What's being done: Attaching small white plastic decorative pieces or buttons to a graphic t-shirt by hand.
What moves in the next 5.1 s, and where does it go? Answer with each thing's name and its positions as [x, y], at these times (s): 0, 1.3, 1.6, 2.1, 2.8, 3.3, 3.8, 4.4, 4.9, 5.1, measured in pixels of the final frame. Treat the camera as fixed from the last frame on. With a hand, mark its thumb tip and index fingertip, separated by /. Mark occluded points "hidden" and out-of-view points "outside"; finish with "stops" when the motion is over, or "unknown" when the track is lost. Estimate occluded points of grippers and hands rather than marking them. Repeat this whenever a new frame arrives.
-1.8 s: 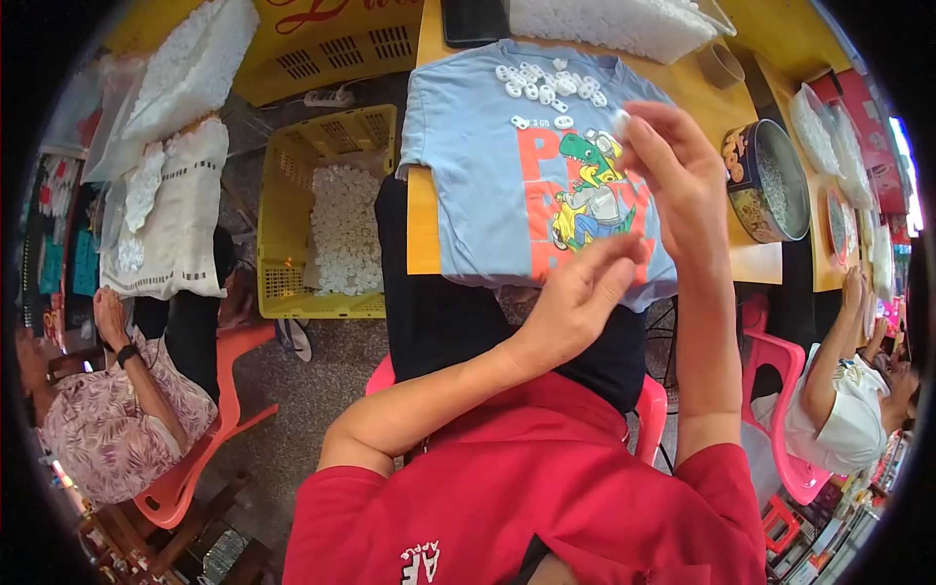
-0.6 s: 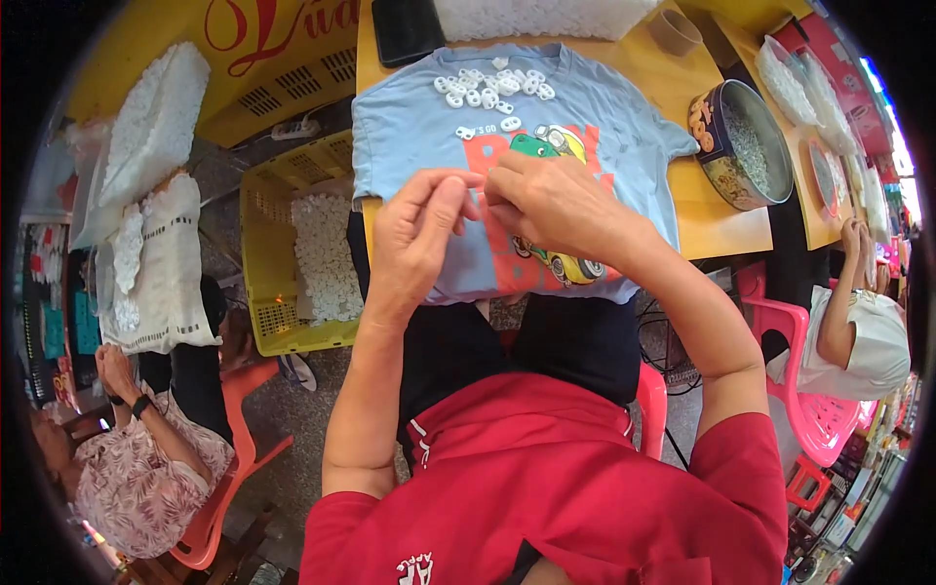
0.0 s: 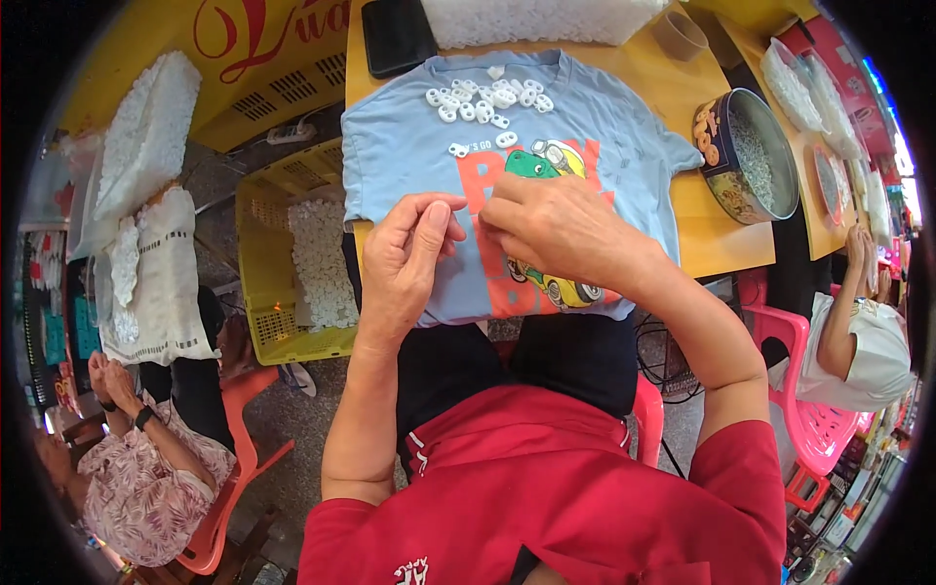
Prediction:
small white two-hole plastic insert: [458, 149] hidden hidden [507, 182] [531, 190] [544, 200] [543, 198] [542, 198] [540, 207] [542, 207]
left hand: [443, 207]/[460, 203] [448, 129]/[449, 121] [481, 147]/[472, 139] [513, 191]/[511, 169] [529, 199]/[525, 185] [542, 211]/[540, 199] [541, 212]/[535, 202] [539, 213]/[535, 199] [543, 220]/[541, 202] [543, 221]/[541, 203]
right hand: [511, 228]/[511, 220] [506, 234]/[508, 224] [531, 167]/[512, 162] [534, 181]/[520, 191] [577, 183]/[561, 165] [578, 192]/[561, 175] [584, 195]/[562, 180] [576, 196]/[554, 181] [569, 204]/[551, 185] [568, 210]/[558, 189]

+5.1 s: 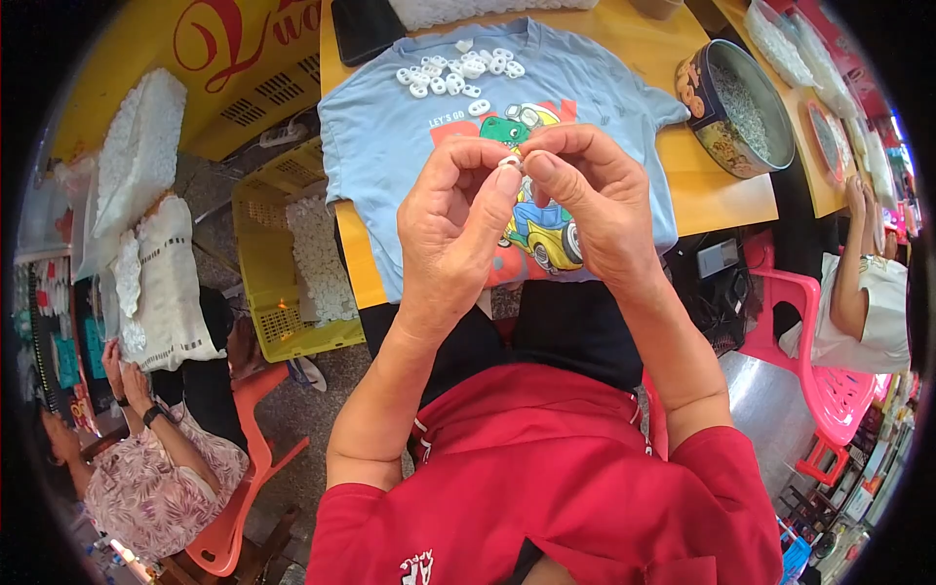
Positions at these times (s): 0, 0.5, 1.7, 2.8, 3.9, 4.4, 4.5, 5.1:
small white two-hole plastic insert: [510, 162] [517, 164] [518, 165] [524, 179] [536, 172] [525, 187] [521, 189] [536, 208]
left hand: [513, 176]/[509, 159] [514, 178]/[508, 166] [515, 175]/[516, 172] [516, 185]/[527, 200] [523, 175]/[536, 193] [517, 192]/[532, 204] [515, 197]/[529, 204] [524, 211]/[531, 220]
right hand: [538, 163]/[527, 144] [544, 169]/[546, 156] [549, 177]/[552, 158] [560, 203]/[561, 185] [564, 162]/[565, 169] [540, 188]/[553, 188] [536, 192]/[552, 196] [556, 215]/[571, 205]

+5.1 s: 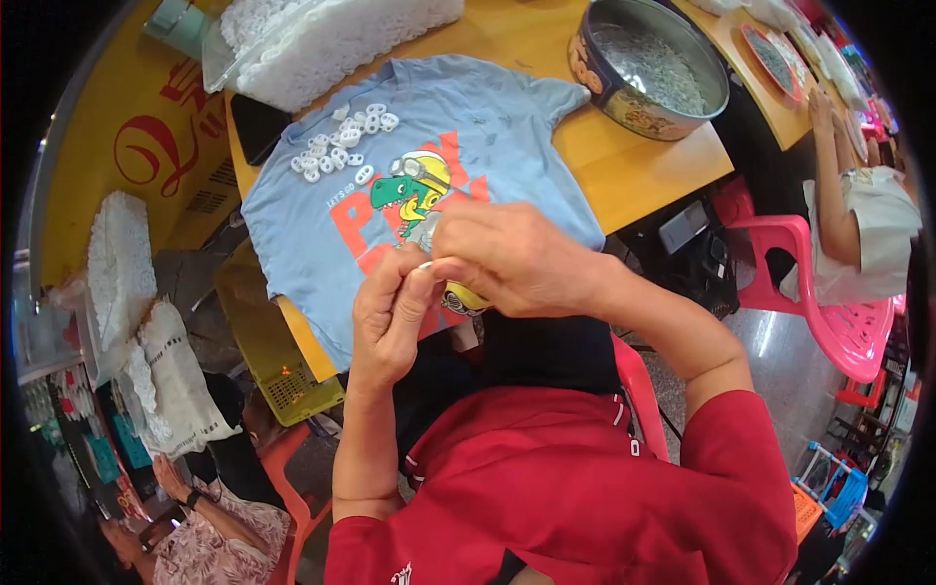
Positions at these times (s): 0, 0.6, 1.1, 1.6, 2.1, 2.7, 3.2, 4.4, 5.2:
small white two-hole plastic insert: [426, 266] [358, 244] [324, 234] [337, 250] [340, 253] [352, 251] [354, 248] [356, 241] [331, 271]
white oval two-hole plastic shell: [364, 174] [357, 184] [349, 195] [363, 221] [375, 227] [376, 235] [370, 234] [361, 237] [333, 260]
left hand: [420, 270]/[432, 275] [353, 252]/[358, 245] [319, 241]/[318, 229] [337, 263]/[331, 252] [334, 263]/[332, 249] [349, 263]/[345, 252] [350, 260]/[350, 253] [352, 252]/[354, 249] [330, 284]/[327, 276]
right hand: [440, 271]/[456, 255] [378, 171]/[371, 161] [362, 194]/[357, 188] [372, 219]/[357, 193] [385, 238]/[376, 212] [395, 222]/[369, 211] [387, 230]/[369, 210] [373, 241]/[356, 217] [353, 267]/[331, 238]

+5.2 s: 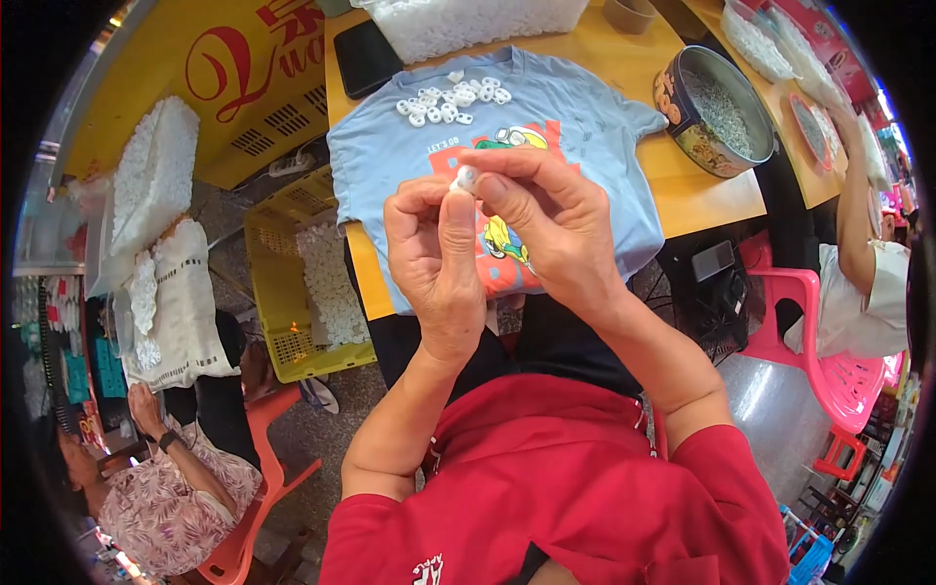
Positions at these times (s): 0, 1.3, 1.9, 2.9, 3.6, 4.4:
white oval two-hole plastic shell: [467, 177] [478, 200] hidden hidden hidden hidden
small white two-hole plastic insert: hidden hidden hidden hidden [468, 160] [480, 183]
left hand: [454, 199]/[448, 194] [461, 212]/[522, 172] [485, 174]/[513, 179] [436, 174]/[479, 217] [459, 175]/[459, 160] [475, 189]/[472, 176]
right hand: [487, 187]/[469, 158] [503, 208]/[481, 184] [448, 19]/[430, 1] [455, 114]/[455, 105] [485, 150]/[477, 160] [497, 191]/[493, 184]

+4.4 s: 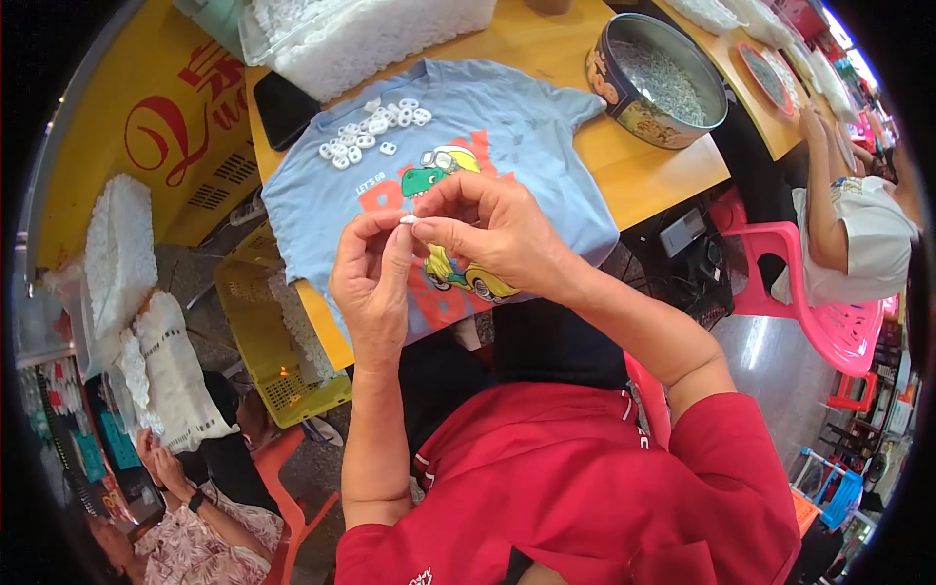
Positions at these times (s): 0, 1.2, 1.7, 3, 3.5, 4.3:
small white two-hole plastic insert: [408, 221] [412, 227] hidden [428, 230] stops
right hand: [424, 227]/[423, 218] [517, 157]/[516, 147] [508, 129]/[506, 123] [441, 221]/[427, 195] [448, 228]/[429, 194] [449, 228]/[429, 193]

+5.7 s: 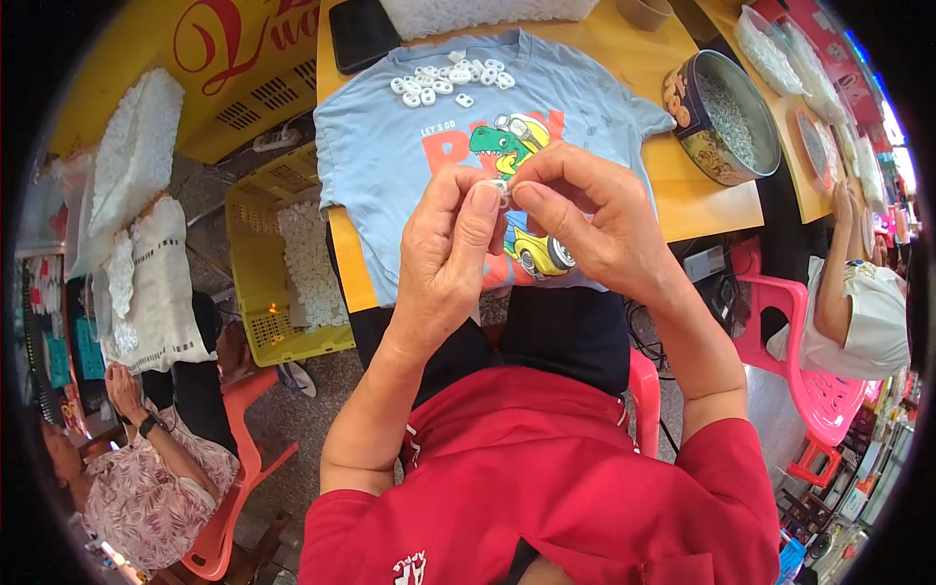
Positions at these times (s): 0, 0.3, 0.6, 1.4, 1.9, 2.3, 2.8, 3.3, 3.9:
small white two-hole plastic insert: [497, 189] [495, 188] [493, 183] [483, 181] [487, 184] [481, 186] [478, 173] [488, 184] [465, 173]
left hand: [489, 188]/[500, 203] [484, 191]/[494, 201] [484, 192]/[493, 198] [474, 191]/[482, 192] [486, 195]/[481, 199] [471, 192]/[478, 202] [469, 170]/[483, 188] [476, 181]/[485, 203] [460, 177]/[471, 200]
right hand: [525, 198]/[522, 193] [525, 198]/[516, 193] [524, 199]/[512, 190] [517, 187]/[502, 184] [511, 195]/[506, 188] [503, 199]/[493, 195] [521, 179]/[504, 178] [512, 191]/[514, 179] [488, 188]/[489, 184]

